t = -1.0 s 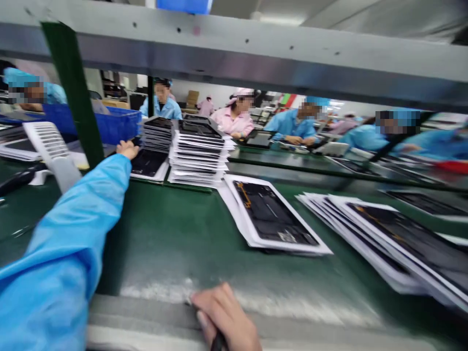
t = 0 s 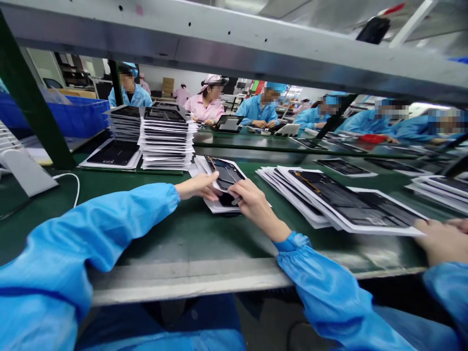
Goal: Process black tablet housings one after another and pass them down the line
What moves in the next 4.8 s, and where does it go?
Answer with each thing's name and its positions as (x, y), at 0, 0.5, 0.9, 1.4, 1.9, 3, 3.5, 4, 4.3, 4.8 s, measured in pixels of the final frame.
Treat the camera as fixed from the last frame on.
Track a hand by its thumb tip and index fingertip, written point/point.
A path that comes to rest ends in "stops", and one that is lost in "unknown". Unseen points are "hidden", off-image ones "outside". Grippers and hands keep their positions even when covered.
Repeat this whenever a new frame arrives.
black tablet housing on white sheet: (227, 179) (184, 232) (169, 240) (166, 234) (170, 236) (171, 237) (168, 234) stops
thin black pry tool: (236, 202) (252, 292) (171, 322) (172, 309) (153, 292) (140, 319) (155, 287) (156, 285) stops
left hand: (225, 177)/(222, 190) (159, 234)/(163, 231) (129, 257)/(137, 253) (133, 271)/(134, 281) (129, 263)/(136, 263) (120, 276)/(130, 269) (121, 293)/(132, 279) (132, 284)/(146, 253) (134, 281)/(147, 254) (135, 280)/(147, 257)
right hand: (239, 194)/(227, 198) (233, 288)/(214, 274) (155, 302)/(135, 297) (160, 290)/(145, 281) (145, 272)/(141, 284) (144, 287)/(135, 277) (138, 296)/(141, 260) (159, 278)/(130, 264) (159, 276)/(132, 269) (151, 277)/(137, 277)

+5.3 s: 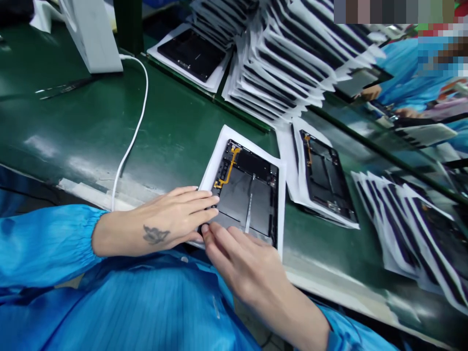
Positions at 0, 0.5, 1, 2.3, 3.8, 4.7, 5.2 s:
black tablet housing on white sheet: (243, 197) (248, 213) (255, 214) (256, 208) (267, 213) (269, 213) (277, 204)
thin black pry tool: (261, 273) (309, 308) (231, 299) (254, 265) (267, 277) (211, 266) (215, 248)
left hand: (206, 236)/(220, 215) (185, 225)/(203, 211) (194, 233)/(207, 225) (201, 238)/(208, 232) (185, 229)/(202, 227) (196, 229)/(190, 233) (235, 151)/(223, 153)
right hand: (213, 239)/(206, 236) (271, 262)/(268, 239) (214, 262)/(213, 250) (225, 241)/(216, 242) (243, 255)/(229, 246) (222, 245)/(210, 247) (228, 234)/(212, 220)

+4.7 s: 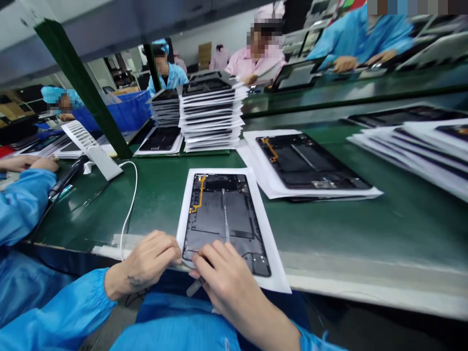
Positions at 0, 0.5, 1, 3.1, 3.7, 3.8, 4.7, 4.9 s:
black tablet housing on white sheet: (223, 220) (216, 208) (221, 211) (161, 136) (159, 140) stops
black tablet housing on white sheet: (307, 162) (307, 162) (307, 162) (307, 162) (307, 162) (307, 162) (297, 161) (297, 159)
thin black pry tool: (196, 286) (196, 268) (191, 250) (228, 230) (310, 192) (310, 194) (292, 193) (292, 193)
left hand: (175, 254)/(177, 261) (187, 188)/(185, 191) (181, 202)/(188, 199) (153, 119)/(149, 120) (184, 157)/(195, 146) (199, 174)/(212, 166) (218, 194)/(235, 191) (241, 185)/(250, 182)
right hand: (199, 262)/(196, 269) (209, 252)/(183, 241) (209, 244)/(187, 245) (221, 216)/(213, 224) (324, 189)/(294, 188) (324, 190)/(296, 191) (301, 191)/(284, 193) (300, 187)/(284, 190)

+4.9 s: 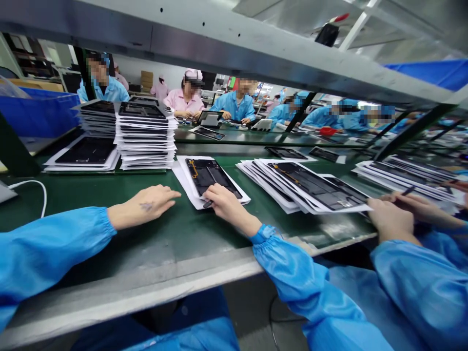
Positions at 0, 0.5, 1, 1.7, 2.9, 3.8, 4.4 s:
black tablet housing on white sheet: (211, 177) (196, 196) (122, 250) (111, 249) (128, 243) (132, 242) (118, 248)
thin black pry tool: (208, 204) (196, 237) (163, 323) (141, 333) (132, 324) (120, 336) hidden
left hand: (173, 201)/(180, 197) (188, 191)/(189, 184) (111, 245)/(118, 223) (109, 296)/(112, 298) (104, 289)/(109, 293) (87, 318)/(105, 292) (104, 304)/(117, 266)
right hand: (212, 199)/(204, 202) (221, 241)/(200, 221) (140, 307)/(121, 308) (135, 312)/(112, 300) (126, 292)/(114, 285) (113, 307)/(108, 295) (136, 286)/(111, 285)

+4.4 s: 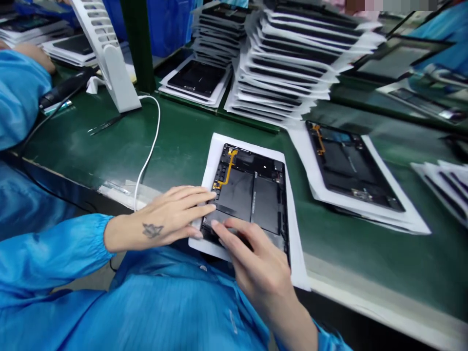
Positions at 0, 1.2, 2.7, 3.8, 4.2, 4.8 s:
black tablet housing on white sheet: (247, 203) (235, 194) (244, 201) (245, 200) (243, 200) (250, 205)
thin black pry tool: hidden hidden (258, 258) (290, 275) (280, 297) (240, 286)
left hand: (201, 234)/(215, 210) (205, 235)/(215, 214) (201, 240)/(215, 233) (198, 236)/(213, 231) (219, 241)/(224, 235) (206, 262)/(203, 249)
right hand: (232, 239)/(213, 225) (210, 246)/(207, 246) (230, 241)/(221, 240) (252, 250)/(243, 253) (245, 261)/(234, 259) (238, 260)/(223, 244)

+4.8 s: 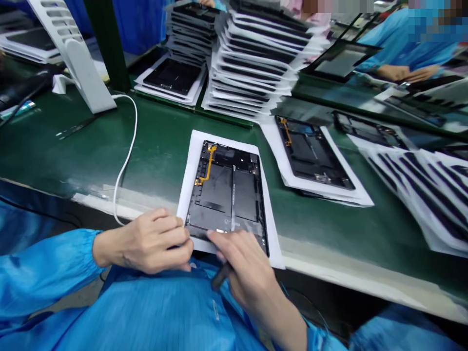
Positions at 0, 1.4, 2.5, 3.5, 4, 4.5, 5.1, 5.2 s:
black tablet housing on white sheet: (227, 197) hidden (174, 73) stops
black tablet housing on white sheet: (311, 152) (311, 152) (307, 149) (315, 146) (227, 188) stops
thin black pry tool: (222, 274) hidden (317, 188) (336, 247) (362, 328) (254, 275) (260, 278) (244, 267)

